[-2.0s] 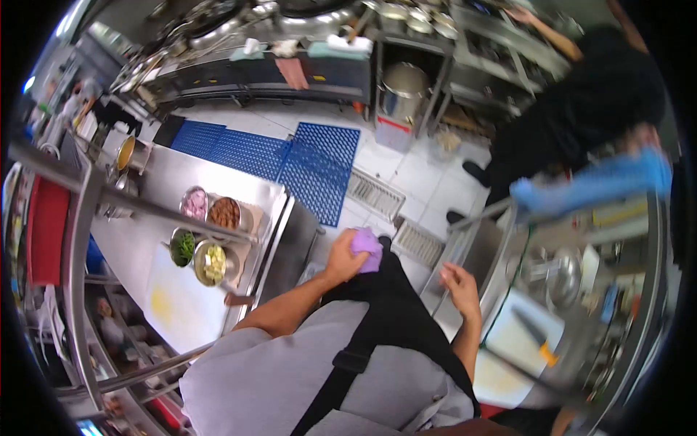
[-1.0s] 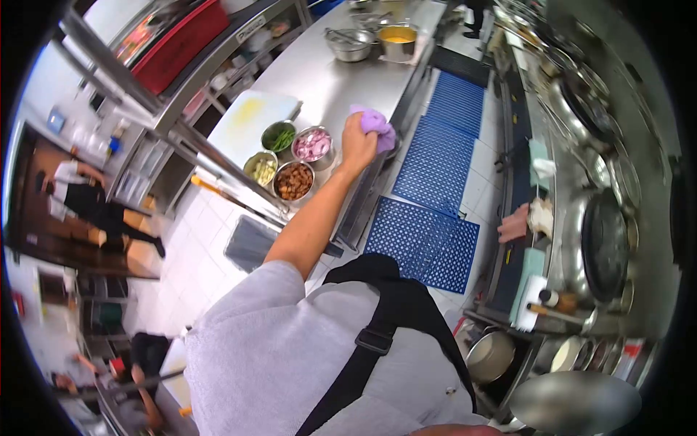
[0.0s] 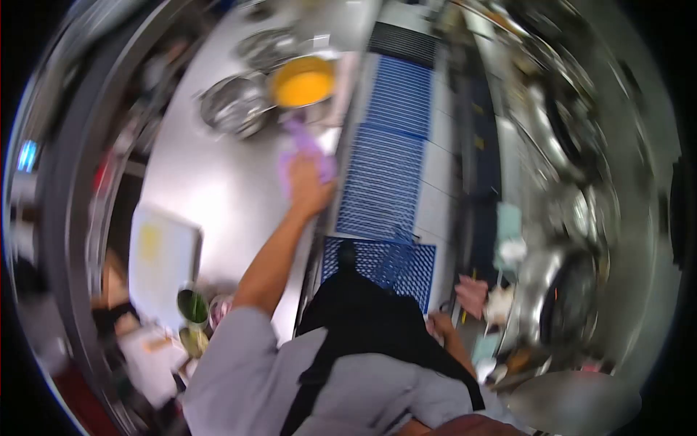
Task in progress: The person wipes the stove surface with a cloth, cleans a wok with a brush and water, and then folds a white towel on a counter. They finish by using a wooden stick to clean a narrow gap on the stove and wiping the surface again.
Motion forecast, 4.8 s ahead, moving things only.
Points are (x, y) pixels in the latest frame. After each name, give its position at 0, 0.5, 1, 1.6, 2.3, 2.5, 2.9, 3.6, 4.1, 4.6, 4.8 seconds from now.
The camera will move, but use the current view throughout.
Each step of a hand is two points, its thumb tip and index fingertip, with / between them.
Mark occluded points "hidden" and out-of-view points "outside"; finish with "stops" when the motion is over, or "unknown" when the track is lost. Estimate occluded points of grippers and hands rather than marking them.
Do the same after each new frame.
purple cloth: (306, 159) (262, 208) (291, 191) hidden hidden hidden hidden hidden hidden hidden hidden
long steel ladle with wooden grip: hidden (525, 376) (525, 376) (525, 376) (525, 376) (525, 376) (528, 376) (594, 346) (640, 258) (618, 237) (611, 229)
steel tongs: (533, 153) (533, 153) (533, 153) (533, 153) (533, 153) (533, 153) (533, 153) (533, 153) (532, 159) (549, 148) (574, 153)
left hand: (330, 181)/(313, 156) (254, 219)/(244, 202) (421, 187)/(422, 179) (528, 213)/(531, 213) (563, 264)/(569, 262) (558, 225)/(562, 206) (551, 216)/(550, 207) (552, 172)/(547, 170) (528, 146)/(529, 144) (543, 138)/(544, 133) (566, 143)/(569, 136)
right hand: (427, 314)/(427, 320) (438, 254)/(438, 249) (484, 240)/(483, 233) (500, 285)/(500, 286) (501, 356)/(508, 361) (478, 395)/(478, 399) (484, 391)/(479, 391) (562, 361)/(556, 365) (630, 265)/(629, 265) (612, 246)/(611, 246) (611, 239)/(610, 240)

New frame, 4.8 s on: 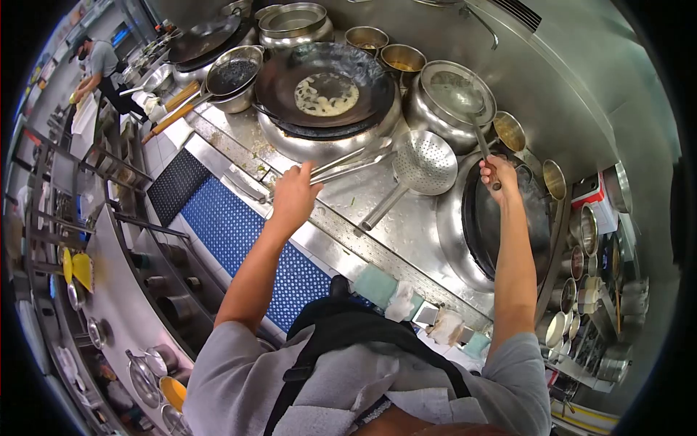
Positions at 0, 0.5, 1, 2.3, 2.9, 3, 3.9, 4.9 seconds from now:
long steel ladle with wooden grip: (477, 129) (457, 126) (391, 103) (488, 120) (486, 163) (475, 177) (482, 129) (478, 124)
steel tongs: (343, 165) (343, 93) (338, 105) (324, 101) stops
left hand: (319, 185)/(314, 170) (331, 109)/(324, 107) (328, 109)/(322, 105) (414, 175)/(395, 171) (412, 186)/(407, 181) (416, 186)/(416, 191) (358, 167)/(351, 155) (361, 168)/(350, 167)
right hand: (489, 156)/(489, 159) (487, 168)/(481, 166) (416, 175)/(419, 155) (488, 174)/(492, 163) (505, 203)/(500, 201) (499, 229)/(492, 221) (487, 167)/(487, 162) (475, 191)/(483, 174)

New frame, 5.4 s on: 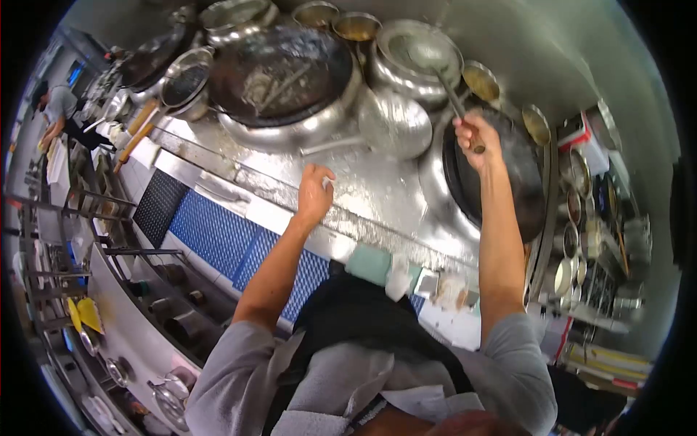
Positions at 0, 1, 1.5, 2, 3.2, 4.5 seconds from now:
long steel ladle with wooden grip: (446, 85) (492, 295) (543, 292) (553, 182) (527, 163) (504, 196)
left hand: (328, 178)/(328, 177) (401, 247)/(401, 245) (415, 260)/(414, 254) (521, 255)/(512, 255) (496, 157)/(497, 157) (457, 302)/(463, 296)
right hand: (468, 116)/(464, 118) (502, 362)/(496, 342) (533, 346)/(539, 328) (548, 262)/(555, 242) (559, 230)/(551, 213) (522, 310)/(530, 294)

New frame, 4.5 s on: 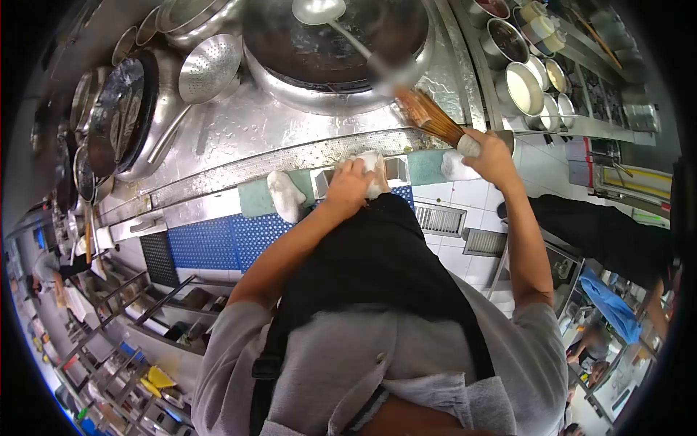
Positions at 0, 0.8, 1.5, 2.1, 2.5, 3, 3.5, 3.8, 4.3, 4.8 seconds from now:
bamboo wok brush: (438, 122) (433, 136) (360, 143) (262, 166) (185, 179) (214, 169) (179, 193) (133, 212) (121, 222) (144, 211)
brown-stained white cloth: (370, 172) (261, 187) (217, 218) (158, 243) (155, 248) (156, 239) (156, 254) (161, 257) (157, 266) (160, 260)
crumpled white cloth: (285, 195) (285, 195) (223, 239) (159, 258) (155, 263) (157, 255) (155, 268) (160, 272) (158, 280) (161, 275)
left hand: (367, 186)/(370, 175) (258, 196)/(249, 186) (213, 234)/(211, 215) (148, 255)/(149, 242) (145, 260)/(145, 247) (146, 254)/(147, 241) (145, 267)/(146, 254) (150, 271)/(151, 259) (147, 279)/(148, 267) (152, 275)/(152, 262)
right hand: (469, 156)/(472, 129) (447, 139)/(456, 137) (355, 147)/(382, 139) (256, 160)/(276, 157) (174, 196)/(196, 176) (203, 186)/(228, 171) (166, 194)/(183, 184) (123, 217)/(132, 202) (115, 233)/(120, 216) (156, 230)/(148, 209)

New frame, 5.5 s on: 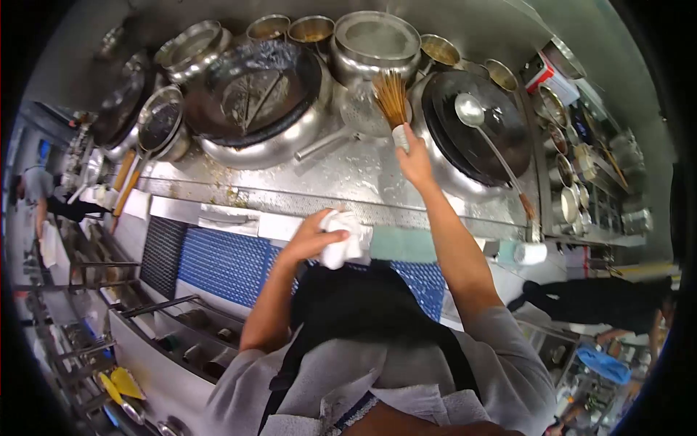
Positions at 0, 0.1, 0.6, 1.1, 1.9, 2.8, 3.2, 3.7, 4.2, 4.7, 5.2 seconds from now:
long steel ladle with wooden grip: (492, 148) (492, 148) (488, 143) (482, 76) (420, 77) (431, 79) (422, 184) (392, 245) (524, 256) (526, 168) (513, 169)
brown-stained white cloth: (340, 228) (363, 209) (349, 147) (356, 106) (347, 126) (360, 122) stops
crumpled white cloth: (348, 244) (370, 228) (363, 155) (363, 112) hidden (366, 117) stops
left hand: (345, 236)/(342, 218) (372, 222)/(367, 206) (364, 145)/(352, 134) (366, 107)/(347, 95) (387, 109)/(354, 97) (306, 221)/(304, 214) (320, 237)/(312, 220) (364, 182)/(366, 178) (380, 180)/(373, 185) (454, 224)/(449, 220) (467, 234)/(466, 225)
right hand: (398, 151)/(408, 126) (387, 142)/(396, 119) (522, 192)/(520, 189) (500, 140)/(503, 118) (459, 114)/(448, 106) (470, 109)/(453, 107) (462, 243)/(454, 239) (422, 310)/(415, 292) (511, 321)/(520, 301) (531, 225)/(537, 207) (528, 262)/(529, 244)

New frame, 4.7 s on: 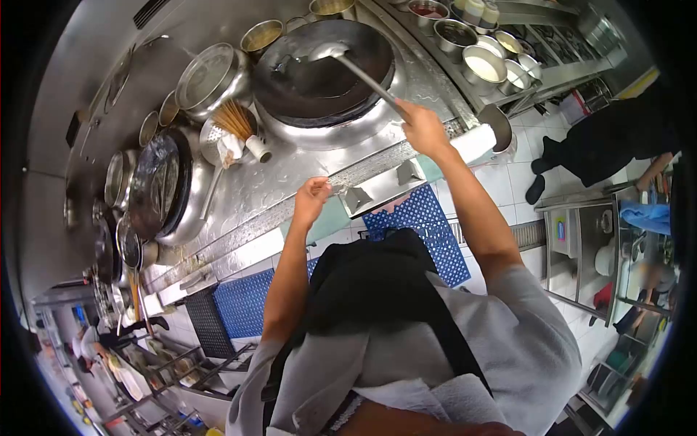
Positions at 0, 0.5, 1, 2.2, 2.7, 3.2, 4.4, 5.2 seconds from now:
long steel ladle with wooden grip: (362, 74) (351, 87) stops
rolled white towel: (473, 143) (467, 145) (405, 194) (398, 431) (398, 431) (398, 431) (398, 431) hidden
steel wok stand: (382, 187) (382, 187) (382, 187) (371, 186) (322, 180) (312, 171) stops
long green cloth: (325, 220) (325, 220) (325, 220) (325, 220) (325, 220) (322, 221) (159, 73) hidden
pink cloth: hidden hidden hidden (387, 194) (387, 194) (387, 194) (149, 102) hidden
left hand: (328, 184)/(326, 181) (339, 186)/(337, 177) (409, 221)/(397, 198) (338, 382)/(327, 389) (344, 319)/(337, 319) (317, 245)/(300, 244) (325, 302)/(318, 302) (250, 316)/(249, 316)
right hand: (407, 125)/(400, 102) (471, 157)/(458, 137) (418, 196)/(408, 171) (390, 186)/(391, 167) (347, 179)/(349, 157) (354, 174)/(348, 156) (103, 52)/(102, 51) (206, 92)/(205, 90)

